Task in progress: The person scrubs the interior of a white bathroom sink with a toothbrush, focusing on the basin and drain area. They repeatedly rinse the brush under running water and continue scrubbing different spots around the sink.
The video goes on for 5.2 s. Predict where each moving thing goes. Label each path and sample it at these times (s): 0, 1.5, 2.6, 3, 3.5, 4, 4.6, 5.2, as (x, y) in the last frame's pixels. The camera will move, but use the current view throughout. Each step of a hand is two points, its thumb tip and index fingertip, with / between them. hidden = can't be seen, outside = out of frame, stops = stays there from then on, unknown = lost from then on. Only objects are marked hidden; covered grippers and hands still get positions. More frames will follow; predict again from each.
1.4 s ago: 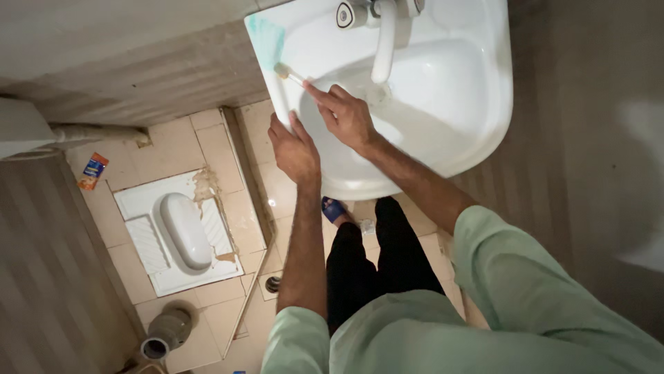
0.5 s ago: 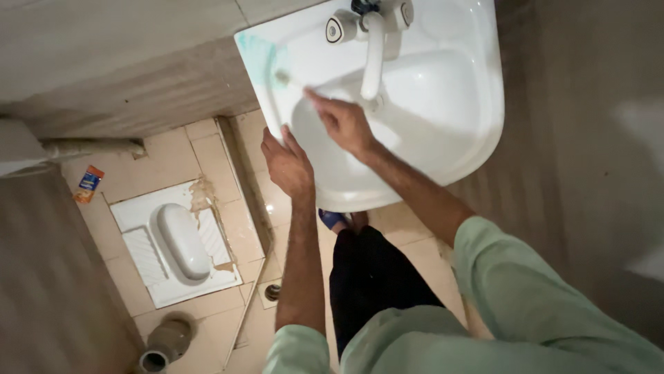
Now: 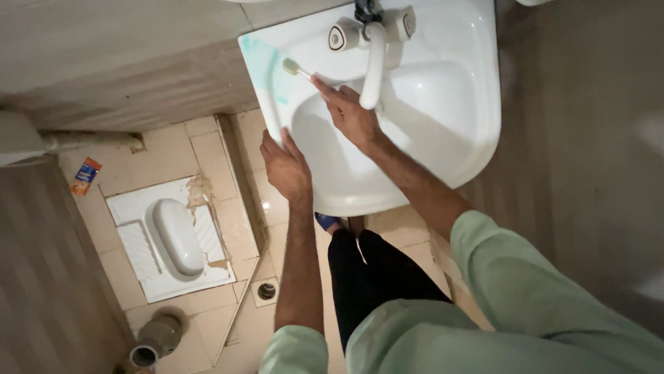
white toothbrush with yellowed bristles: (307, 76) (274, 89) (272, 83) (277, 101) (273, 93) (284, 92) (293, 74) (298, 103)
right hand: (329, 100)/(317, 77) (291, 101)/(278, 88) (294, 92)/(278, 83) (302, 111)/(288, 100) (296, 106)/(283, 92) (305, 104)/(293, 90) (316, 86)/(301, 70) (320, 126)/(312, 108)

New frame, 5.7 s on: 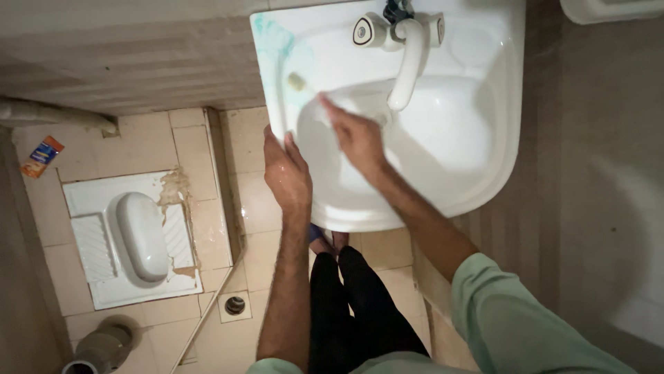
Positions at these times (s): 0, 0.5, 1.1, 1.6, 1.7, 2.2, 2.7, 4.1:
white toothbrush with yellowed bristles: (314, 92) (315, 26) (282, 41) (303, 54) (329, 41) (324, 45) (308, 68) (284, 47)
right hand: (335, 124)/(326, 97) (324, 61)/(323, 25) (296, 88)/(290, 46) (316, 93)/(312, 61) (338, 82)/(336, 50) (333, 90)/(331, 58) (331, 100)/(318, 76) (314, 69)/(296, 46)

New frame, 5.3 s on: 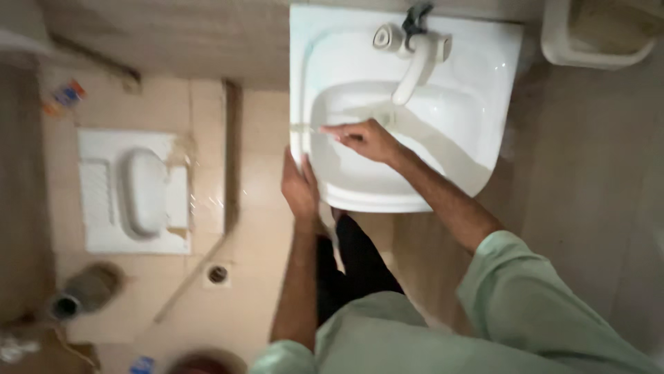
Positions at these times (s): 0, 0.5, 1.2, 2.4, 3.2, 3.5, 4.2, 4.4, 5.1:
white toothbrush with yellowed bristles: (316, 129) (311, 129) (342, 57) (325, 95) (318, 149) (324, 143) (317, 151) (320, 187) (315, 180)
left hand: (303, 153)/(295, 142) (305, 170)/(291, 158) (316, 180)/(299, 168) (310, 175)/(294, 156) (307, 175)/(288, 163) (313, 185)/(298, 176) (320, 215)/(303, 204) (326, 221)/(314, 211) (316, 212)/(297, 200)
right hand: (338, 140)/(326, 129) (333, 140)/(318, 128) (355, 80)/(349, 63) (342, 110)/(333, 95) (335, 159)/(325, 148) (340, 156)/(330, 144) (341, 165)/(327, 150) (343, 193)/(324, 181) (338, 193)/(324, 178)

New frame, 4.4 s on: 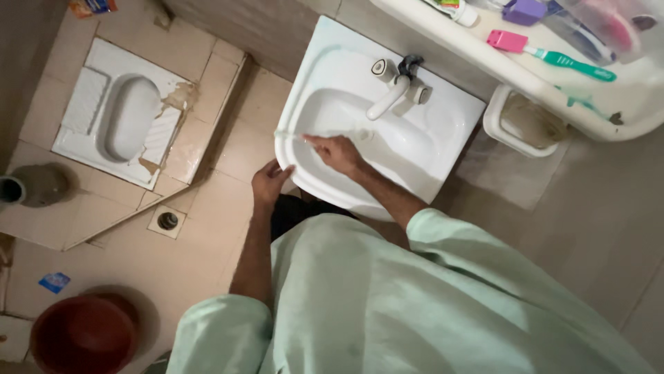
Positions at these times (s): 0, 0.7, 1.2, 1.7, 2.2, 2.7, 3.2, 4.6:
white toothbrush with yellowed bristles: (297, 136) (295, 131) (297, 107) (311, 89) (313, 98) (322, 87) (356, 74) (342, 43)
left hand: (292, 167)/(285, 158) (286, 156)/(273, 142) (286, 131)/(278, 112) (293, 139)/(294, 127) (294, 111)/(294, 95) (301, 100)/(303, 84) (303, 101)/(300, 83) (314, 78)/(306, 56)
right hand: (314, 148)/(303, 132) (310, 149)/(303, 133) (304, 126)/(303, 110) (305, 110)/(315, 93) (309, 110)/(317, 99) (318, 109)/(326, 94) (350, 97)/(358, 83) (334, 69)/(343, 52)

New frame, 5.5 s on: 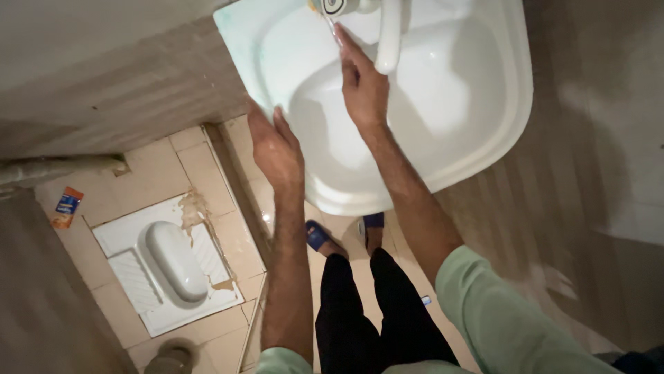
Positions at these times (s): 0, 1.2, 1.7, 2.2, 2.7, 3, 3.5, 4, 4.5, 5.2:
white toothbrush with yellowed bristles: (331, 24) (326, 156) (342, 191) (366, 216) (408, 215) (406, 220) (422, 212) (391, 226) (419, 213) (424, 115)
left hand: (278, 109)/(249, 95) (339, 197)/(308, 183) (346, 227)/(314, 198) (346, 235)/(321, 199) (339, 229)/(323, 202) (344, 227)/(323, 202) (350, 225)/(327, 199) (367, 214)/(340, 196) (382, 227)/(379, 203) (313, 187)/(287, 178)
right hand: (344, 56)/(341, 28) (352, 165)/(336, 155) (372, 204)/(355, 193) (386, 244)/(376, 222) (422, 241)/(416, 219) (421, 249)/(414, 225) (424, 246)/(421, 228) (405, 261)/(404, 235) (426, 240)/(424, 217) (435, 140)/(427, 120)

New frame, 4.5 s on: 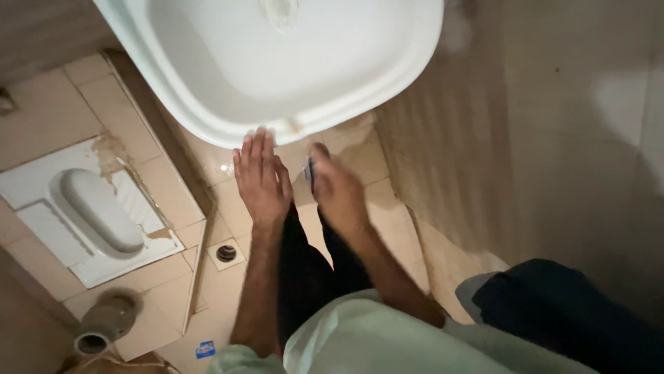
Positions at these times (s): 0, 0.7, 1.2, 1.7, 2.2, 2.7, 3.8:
white toothbrush with yellowed bristles: (306, 141) (316, 28) (253, 111) (267, 140) (268, 136) (287, 124) (193, 83)
left hand: (277, 159)/(268, 134) (179, 117)/(148, 108) (168, 110)/(136, 104) (181, 115)/(155, 109) (233, 148)/(196, 145) (256, 157)/(227, 147) (216, 142)/(195, 127)
right hand: (317, 170)/(310, 145) (333, 58)/(321, 34) (271, 115)/(252, 111) (288, 176)/(271, 137) (288, 170)/(276, 137) (304, 162)/(288, 123) (222, 126)/(204, 91)

